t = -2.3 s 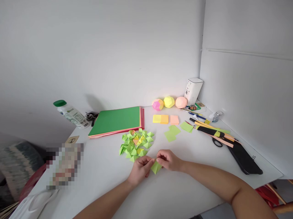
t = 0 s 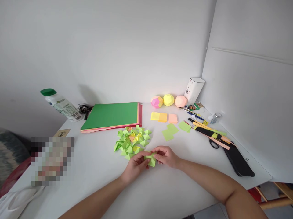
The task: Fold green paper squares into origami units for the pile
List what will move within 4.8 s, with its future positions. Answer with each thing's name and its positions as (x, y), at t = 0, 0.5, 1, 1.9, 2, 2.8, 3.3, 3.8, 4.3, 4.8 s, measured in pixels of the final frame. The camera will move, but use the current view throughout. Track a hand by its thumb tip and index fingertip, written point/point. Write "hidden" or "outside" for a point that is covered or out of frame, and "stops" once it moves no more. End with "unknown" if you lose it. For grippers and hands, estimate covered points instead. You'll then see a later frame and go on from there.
left hand: (150, 159)/(151, 155) (150, 159)/(151, 155) (151, 159)/(151, 156) (151, 158)/(153, 158) (151, 159)/(153, 159) (150, 157)/(152, 161) (151, 158)/(154, 161) (150, 158)/(155, 158) (150, 159)/(154, 157) (150, 158)/(154, 160)

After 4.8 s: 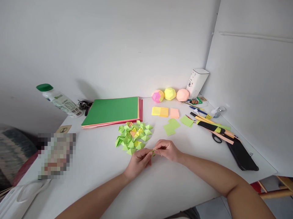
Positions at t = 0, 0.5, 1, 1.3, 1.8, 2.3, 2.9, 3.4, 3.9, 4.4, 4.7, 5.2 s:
green origami paper piece: (152, 153) (153, 152) (152, 153) (153, 154) (153, 156) (153, 160) (154, 151) (153, 154) (154, 145) (150, 151) stops
left hand: (152, 153)/(155, 155) (152, 154)/(155, 159) (153, 154)/(153, 163) (152, 154)/(154, 161) (153, 154)/(152, 164) (152, 157)/(149, 167) (151, 151)/(151, 160) (151, 151)/(152, 157) (148, 148)/(151, 156) (148, 147)/(149, 155) stops
right hand: (155, 152)/(154, 152) (154, 152)/(154, 152) (154, 153)/(153, 153) (154, 153)/(154, 153) (155, 152)/(156, 155) (155, 157)/(156, 158) (155, 147)/(158, 149) (155, 149)/(158, 152) (161, 145)/(161, 148) (155, 158)/(152, 155) stops

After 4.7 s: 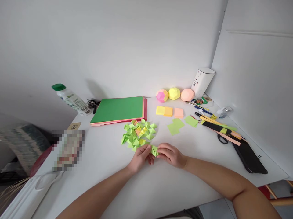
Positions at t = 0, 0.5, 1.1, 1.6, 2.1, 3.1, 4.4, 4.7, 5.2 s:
left hand: (152, 145)/(152, 154) (152, 145)/(152, 154) (156, 149)/(153, 155) (157, 149)/(154, 155) (156, 149)/(158, 152) (158, 154)/(160, 154) (158, 149)/(157, 153) stops
right hand: (160, 156)/(157, 153) (160, 157)/(157, 155) (159, 155)/(158, 158) (158, 157)/(156, 159) (159, 152)/(157, 155) (157, 149)/(158, 150) (158, 148)/(159, 152) (157, 150)/(157, 150) (158, 151)/(161, 153)

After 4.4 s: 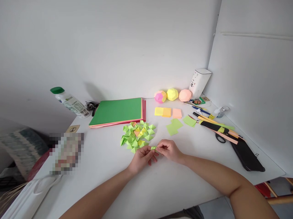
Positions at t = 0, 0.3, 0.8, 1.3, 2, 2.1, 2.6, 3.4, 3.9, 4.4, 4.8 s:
left hand: (157, 149)/(156, 154) (155, 149)/(156, 155) (155, 149)/(155, 155) (154, 148)/(151, 154) (155, 151)/(151, 155) (155, 150)/(150, 155) (153, 148)/(152, 153) (154, 150)/(157, 145) (156, 152)/(157, 145) (155, 153)/(156, 145) (156, 155)/(158, 147)

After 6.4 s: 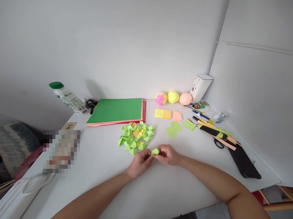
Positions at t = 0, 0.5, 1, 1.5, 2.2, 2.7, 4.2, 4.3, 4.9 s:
left hand: (156, 155)/(149, 160) (156, 153)/(152, 155) (155, 153)/(151, 154) (154, 151)/(151, 155) (156, 157)/(157, 149) (155, 157)/(157, 149) (156, 155)/(153, 156) stops
right hand: (158, 158)/(159, 157) (156, 154)/(157, 155) (158, 156)/(157, 156) (158, 157)/(153, 158) (157, 154)/(158, 154) (158, 157)/(156, 148) (157, 154)/(155, 147) stops

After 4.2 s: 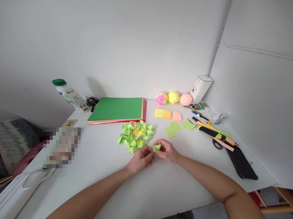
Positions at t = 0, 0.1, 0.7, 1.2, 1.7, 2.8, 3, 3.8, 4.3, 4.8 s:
green origami paper piece: (157, 148) (157, 147) (156, 147) (156, 148) (155, 150) (152, 148) (153, 147) (152, 143) (148, 139) (148, 139)
left hand: (155, 153)/(152, 155) (155, 154)/(152, 154) (154, 151)/(151, 155) (155, 154)/(151, 157) (153, 153)/(149, 157) (152, 148)/(152, 154) (151, 146)/(152, 151) (157, 166)/(163, 153) (157, 166)/(161, 150) (159, 188)/(164, 172)
right hand: (156, 153)/(155, 146) (156, 152)/(155, 145) (156, 151)/(154, 146) (156, 153)/(154, 147) (157, 152)/(156, 147) (157, 149)/(155, 149) (157, 148)/(157, 150) (158, 144)/(158, 145) (159, 147)/(156, 148) (152, 172)/(144, 164)

